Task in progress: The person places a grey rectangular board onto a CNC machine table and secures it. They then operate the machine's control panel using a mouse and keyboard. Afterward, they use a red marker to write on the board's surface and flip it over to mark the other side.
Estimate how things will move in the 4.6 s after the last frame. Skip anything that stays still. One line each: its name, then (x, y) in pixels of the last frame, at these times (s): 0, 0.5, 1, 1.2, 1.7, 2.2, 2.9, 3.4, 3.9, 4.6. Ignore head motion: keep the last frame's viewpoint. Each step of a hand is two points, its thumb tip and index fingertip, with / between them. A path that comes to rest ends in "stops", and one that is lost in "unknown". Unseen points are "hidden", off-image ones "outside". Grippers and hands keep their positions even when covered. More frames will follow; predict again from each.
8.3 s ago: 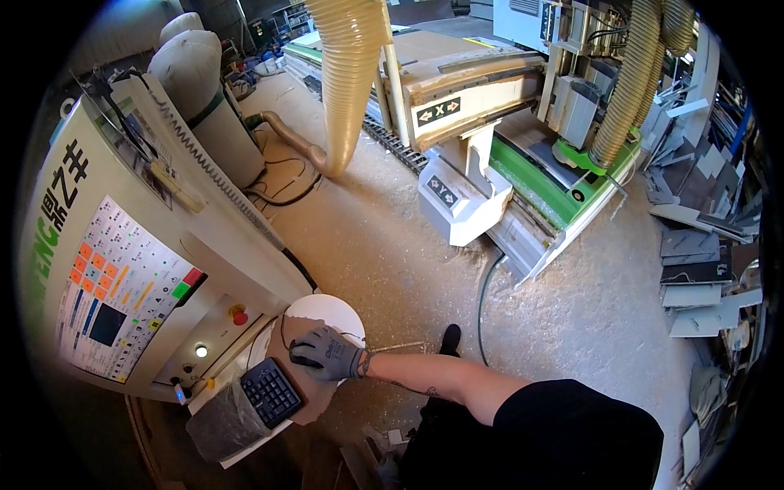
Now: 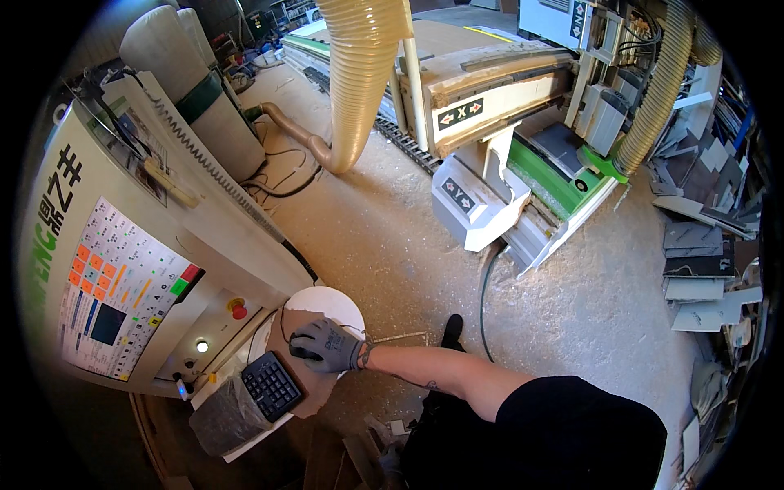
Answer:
black computer mouse: (304, 347) (305, 346) (305, 345) (304, 346) (305, 345) (306, 344) (310, 344) (314, 352) (321, 361) (327, 368)
right hand: (310, 361)/(298, 352) (310, 359)/(298, 350) (310, 360)/(298, 351) (310, 359)/(298, 350) (310, 358)/(299, 349) (311, 358)/(299, 348) (314, 360)/(303, 350) (320, 367)/(308, 358) (327, 375)/(315, 367) (333, 382)/(321, 373)

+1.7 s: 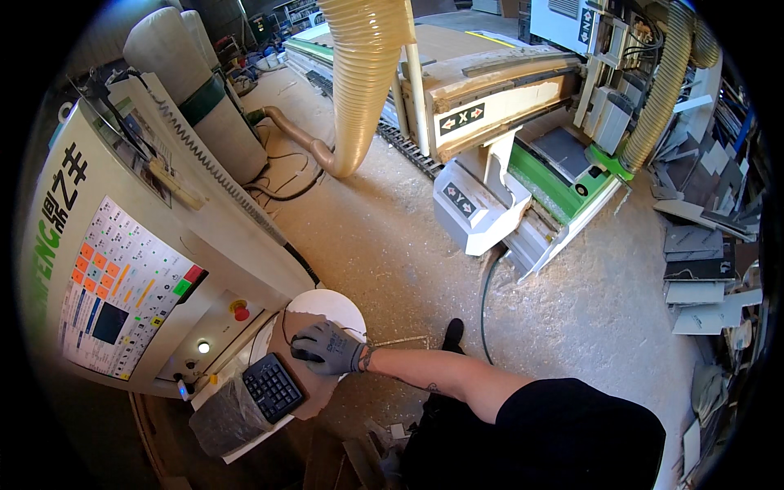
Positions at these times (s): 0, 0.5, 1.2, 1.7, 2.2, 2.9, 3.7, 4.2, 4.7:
black computer mouse: (306, 349) (307, 347) (311, 348) (315, 356) (322, 365) (328, 371) stops
left hand: (395, 447)/(400, 447) (395, 446)/(399, 446) (397, 442)/(400, 441) (398, 443)/(401, 442) (403, 449)/(404, 448) (406, 451)/(406, 450) (412, 456)/(415, 455) (415, 455)/(414, 453) (410, 446)/(410, 445)
right hand: (311, 362)/(300, 353) (312, 361)/(301, 351) (315, 363)/(304, 354) (320, 371)/(309, 362) (327, 379)/(316, 371) (333, 386)/(322, 377) (335, 382)/(321, 366) (333, 383)/(322, 370) (333, 382)/(320, 373)

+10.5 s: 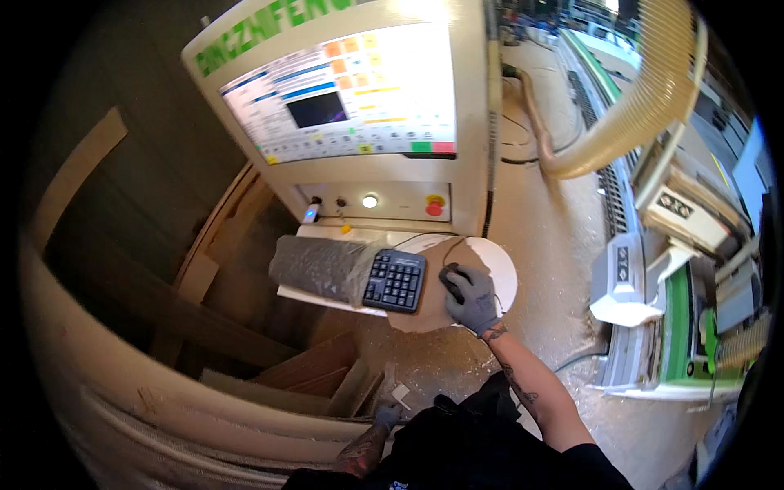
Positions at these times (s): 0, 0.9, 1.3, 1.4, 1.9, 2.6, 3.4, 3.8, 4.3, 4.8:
left hand: (405, 406)/(407, 408) (413, 407)/(411, 410) (416, 419)/(416, 422) (414, 421)/(415, 423) (414, 410)/(415, 411) (417, 403)/(416, 403) (414, 401)/(415, 402) (417, 401)/(417, 402) (414, 400)/(413, 401) (413, 410)/(413, 412)

